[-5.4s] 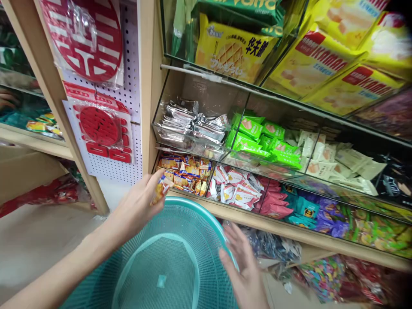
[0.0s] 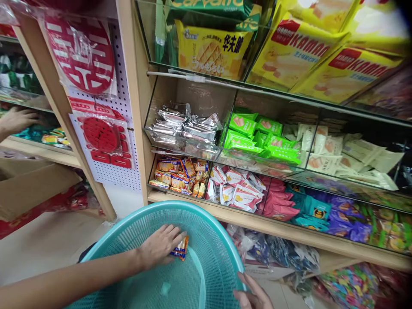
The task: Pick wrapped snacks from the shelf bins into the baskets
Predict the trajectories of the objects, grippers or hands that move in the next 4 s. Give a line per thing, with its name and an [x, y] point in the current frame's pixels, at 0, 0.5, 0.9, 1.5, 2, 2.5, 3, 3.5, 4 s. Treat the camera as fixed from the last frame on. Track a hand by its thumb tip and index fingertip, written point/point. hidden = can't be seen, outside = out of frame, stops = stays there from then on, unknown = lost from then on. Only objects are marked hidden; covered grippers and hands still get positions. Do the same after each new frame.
orange and blue snack packet: [181, 245] [166, 246] stops
orange and blue snack packet: hidden hidden hidden [169, 198] [171, 229] [174, 234] [176, 242] [176, 240] [171, 238]
left hand: [173, 259]/[187, 233] [162, 215]/[168, 203] [152, 210]/[157, 200] [157, 205]/[162, 189] [174, 239]/[174, 213] [173, 242]/[184, 221] [168, 252]/[185, 230] [162, 258]/[182, 231] [184, 161]/[183, 164]

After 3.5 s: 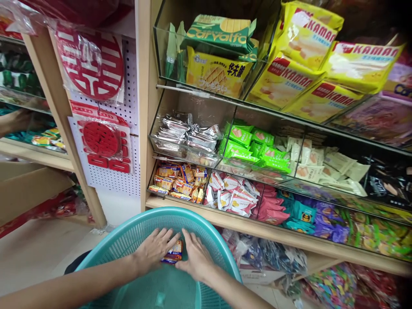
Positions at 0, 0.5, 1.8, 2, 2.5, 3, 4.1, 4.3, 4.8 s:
orange and blue snack packet: hidden hidden hidden hidden [186, 178] [178, 183] [173, 245] [173, 244] [174, 240]
left hand: [159, 266]/[180, 237] [185, 167]/[184, 170] [188, 163]/[191, 163] [188, 164]/[192, 162] [184, 167]/[186, 169] [171, 179]/[174, 182] [171, 231]/[164, 237] [170, 230]/[164, 237] [162, 283]/[162, 287]
right hand: [178, 269]/[183, 229] [182, 260]/[186, 228] [195, 183]/[195, 177] [196, 183]/[196, 178] [195, 183]/[195, 178] [185, 187]/[183, 187] [178, 236]/[181, 236] [180, 236]/[182, 235] [179, 237]/[183, 232]

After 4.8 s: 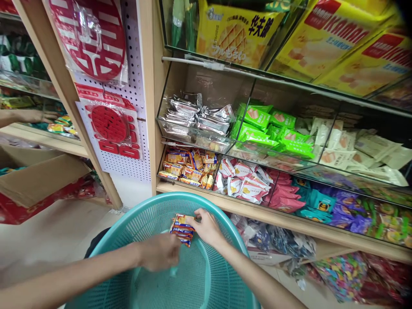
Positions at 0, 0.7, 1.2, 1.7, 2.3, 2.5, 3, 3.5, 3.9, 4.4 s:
teal plastic basket: [169, 262] [169, 262] [169, 262] [169, 262] [169, 262] [161, 251] [163, 252] [164, 250] [164, 252] [163, 249]
orange and blue snack packet: [184, 221] [185, 217] [185, 216] [186, 215] [175, 216] stops
orange and blue snack packet: hidden hidden hidden hidden hidden hidden hidden [172, 173] [175, 208] [174, 212]
left hand: [175, 259]/[174, 261] [181, 280]/[190, 247] [180, 280]/[187, 253] unknown
right hand: [188, 219]/[192, 215] [186, 220]/[191, 213] [188, 219]/[193, 214] [191, 218]/[195, 208] [189, 165]/[194, 150] [190, 162]/[194, 150] [191, 161]/[196, 151] [185, 186]/[180, 170] [181, 216]/[171, 199] [181, 219]/[172, 201]

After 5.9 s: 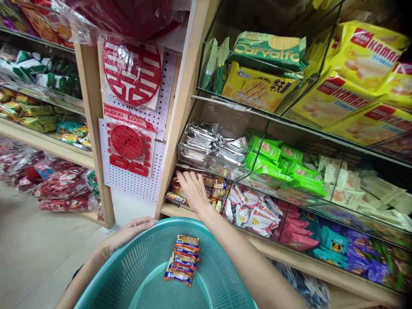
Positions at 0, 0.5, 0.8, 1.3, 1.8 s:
teal plastic basket: [167, 280] [168, 294] stops
orange and blue snack packet: [181, 181] [196, 219] [194, 246] [191, 232] [193, 238]
right hand: [183, 181]/[177, 172] [193, 223]/[198, 211] [195, 241]/[198, 234] [193, 231]/[197, 231] [192, 243]/[202, 231]

